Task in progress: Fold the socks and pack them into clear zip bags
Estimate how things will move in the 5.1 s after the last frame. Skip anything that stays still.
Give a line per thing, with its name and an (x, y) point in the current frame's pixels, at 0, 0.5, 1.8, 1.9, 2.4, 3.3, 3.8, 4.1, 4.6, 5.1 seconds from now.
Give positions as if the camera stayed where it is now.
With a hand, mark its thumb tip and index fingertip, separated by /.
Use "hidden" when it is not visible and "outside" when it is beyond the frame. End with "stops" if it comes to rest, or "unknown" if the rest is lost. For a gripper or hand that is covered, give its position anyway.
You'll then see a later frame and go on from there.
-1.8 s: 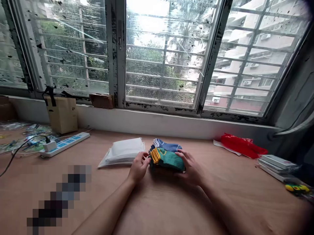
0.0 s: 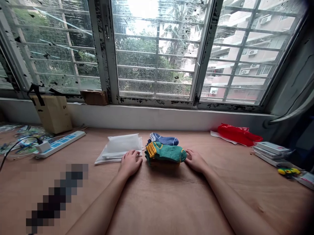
green socks with yellow cuffs: (166, 153) (166, 153) (166, 153) (166, 153) (166, 153) (165, 152) (165, 160) (165, 181) (172, 172) (173, 169)
left hand: (140, 158)/(140, 154) (140, 158)/(140, 155) (140, 158)/(140, 155) (140, 158)/(140, 155) (140, 158)/(140, 154) (153, 159)/(154, 146) (152, 154)/(150, 145) (160, 165)/(161, 156) (137, 149)/(138, 144) (124, 140)/(128, 140)
right hand: (183, 157)/(183, 151) (183, 158)/(183, 153) (184, 157)/(183, 153) (184, 157)/(183, 153) (183, 157)/(185, 145) (179, 154)/(174, 146) (180, 162)/(177, 157) (168, 178)/(161, 170) (171, 158)/(165, 157) (173, 157)/(167, 154)

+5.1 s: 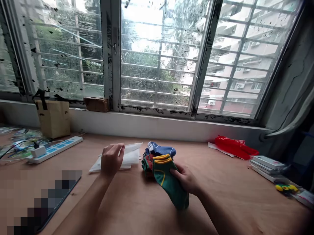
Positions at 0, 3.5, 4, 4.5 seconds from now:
green socks with yellow cuffs: (170, 181) (170, 169) (171, 159) (163, 158)
clear zip bag: (125, 155) (174, 178) (173, 153) (168, 150)
left hand: (123, 148)/(126, 148) (161, 178)/(155, 183) (161, 144)/(159, 142) (156, 137)/(154, 138)
right hand: (170, 167)/(164, 164) (175, 167)/(170, 163) (178, 159)/(177, 157) (165, 151)/(163, 150)

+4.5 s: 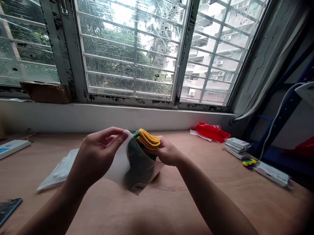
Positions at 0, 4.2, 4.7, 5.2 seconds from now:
green socks with yellow cuffs: (142, 159) (133, 170) (136, 164) (137, 163)
clear zip bag: (134, 164) (139, 165) (143, 159) (142, 160)
left hand: (129, 136)/(127, 137) (135, 150)/(132, 155) (137, 149)/(136, 150) (139, 150)/(137, 151)

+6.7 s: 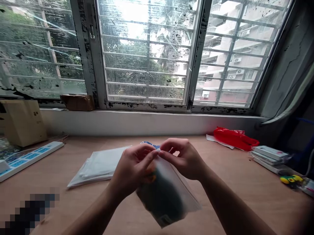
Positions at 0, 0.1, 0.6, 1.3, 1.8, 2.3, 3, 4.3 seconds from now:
green socks with yellow cuffs: (160, 195) (157, 190) (141, 159) (206, 164) (211, 165) (206, 166) (228, 177) (228, 177)
red socks with teal cuffs: hidden hidden (155, 174) (155, 174) (155, 174) (155, 174) (147, 176) (155, 222)
clear zip bag: (166, 190) (163, 186) (144, 156) (203, 165) (205, 165) (202, 166) (227, 178) (227, 178)
left hand: (161, 153)/(161, 159) (158, 151)/(158, 156) (125, 129)/(123, 133) (124, 154)/(123, 158) (124, 168)/(127, 171) (123, 168)/(127, 171) (128, 175)/(128, 175) (145, 192)/(144, 181)
right hand: (158, 153)/(159, 155) (158, 155)/(159, 158) (163, 169)/(160, 157) (203, 175)/(201, 162) (188, 164)/(186, 156) (199, 162)/(200, 156) (167, 170)/(164, 165) (153, 204)/(151, 197)

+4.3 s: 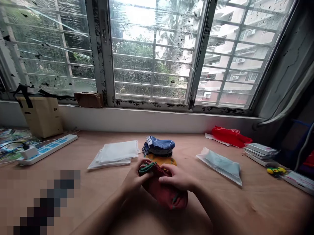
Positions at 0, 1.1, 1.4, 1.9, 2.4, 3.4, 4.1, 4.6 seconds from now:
red socks with teal cuffs: (163, 187) (163, 195) (162, 191) (162, 197) (163, 201) (165, 207) (160, 182) (163, 180)
left hand: (153, 173)/(152, 165) (154, 179)/(154, 171) (154, 174)/(154, 167) (156, 179)/(153, 176) (155, 185)/(152, 178) (152, 203)/(153, 190) (154, 180)/(150, 179) (139, 164)/(140, 161)
right hand: (159, 181)/(157, 177) (160, 182)/(157, 178) (160, 183)/(153, 172) (168, 207)/(152, 185) (179, 217)/(166, 193) (156, 213)/(156, 194) (174, 199)/(162, 176) (159, 178)/(160, 176)

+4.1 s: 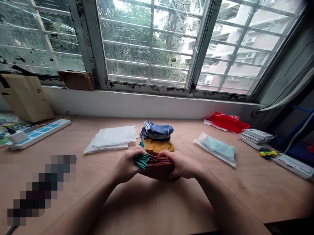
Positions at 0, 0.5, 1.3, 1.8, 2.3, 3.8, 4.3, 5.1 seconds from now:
red socks with teal cuffs: (157, 166) (159, 164) (161, 162) (166, 142) (175, 142) (183, 128) (196, 104) (172, 121)
clear zip bag: (116, 136) (116, 136) (116, 135) (117, 128) (152, 144) (161, 134) (171, 155) (167, 151)
left hand: (150, 164)/(147, 162) (135, 148)/(136, 146) (117, 143)/(118, 143) (108, 120)/(109, 121) (155, 125)/(154, 129) (157, 130)/(154, 137) (166, 149)/(159, 158) (168, 149)/(172, 151)
right hand: (170, 179)/(159, 159) (156, 161)/(157, 160) (159, 160)/(160, 158) (165, 136)/(164, 136) (171, 136)/(165, 136) (179, 122)/(177, 123) (201, 93)/(195, 92) (173, 115)/(170, 109)

